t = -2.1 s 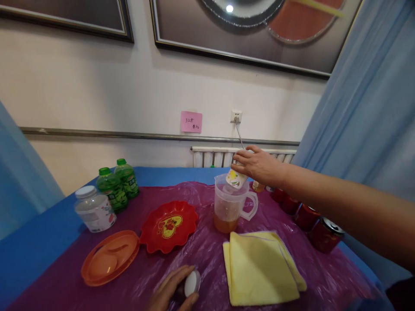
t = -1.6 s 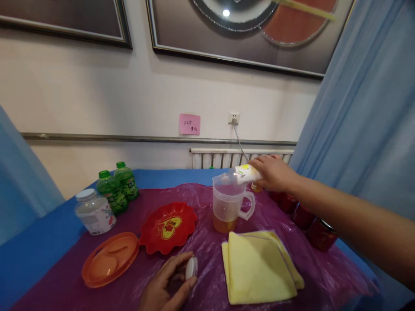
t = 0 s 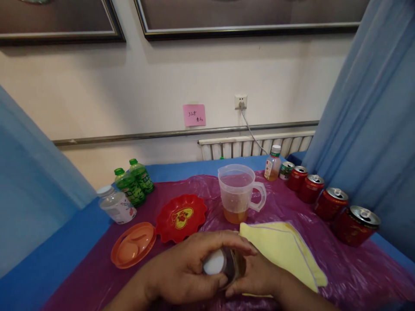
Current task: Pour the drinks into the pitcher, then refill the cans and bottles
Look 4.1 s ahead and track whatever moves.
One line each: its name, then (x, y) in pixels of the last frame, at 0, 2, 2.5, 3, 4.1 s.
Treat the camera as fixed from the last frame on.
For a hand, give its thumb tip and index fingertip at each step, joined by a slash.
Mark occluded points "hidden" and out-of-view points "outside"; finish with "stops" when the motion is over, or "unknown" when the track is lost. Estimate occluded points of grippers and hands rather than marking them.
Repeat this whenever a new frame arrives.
clear bottle with white and yellow label: (230, 266) (97, 226) stops
white bottle cap: (215, 262) (80, 208) stops
clear tea bottle with green neck band: (272, 165) (270, 163) (270, 167) (266, 273) (253, 300)
white tea bottle cap: (276, 149) (274, 148) (276, 150) (261, 228) (233, 284)
right hand: (224, 305)/(213, 251) (268, 170)/(275, 167) (265, 169)/(275, 168) (277, 296)/(256, 238) outside/(241, 259)

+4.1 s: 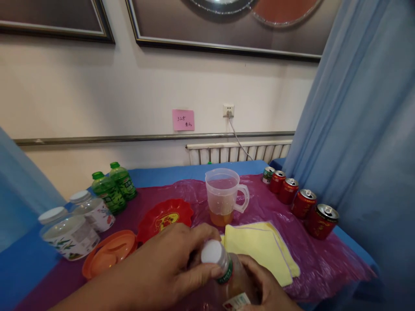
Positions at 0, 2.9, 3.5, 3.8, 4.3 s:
clear tea bottle with green neck band: (232, 283) (248, 167) (206, 236) (207, 238) (208, 252)
white tea bottle cap: (213, 254) (173, 261) (180, 229) (179, 233) hidden
left hand: (219, 269)/(218, 256) (172, 270)/(176, 250) (180, 236)/(184, 216) (182, 239)/(187, 223) (192, 260)/(205, 236)
right hand: outside/(226, 260) (245, 177)/(253, 162) (210, 250)/(211, 223) (217, 249)/(214, 224) (209, 266)/(204, 239)

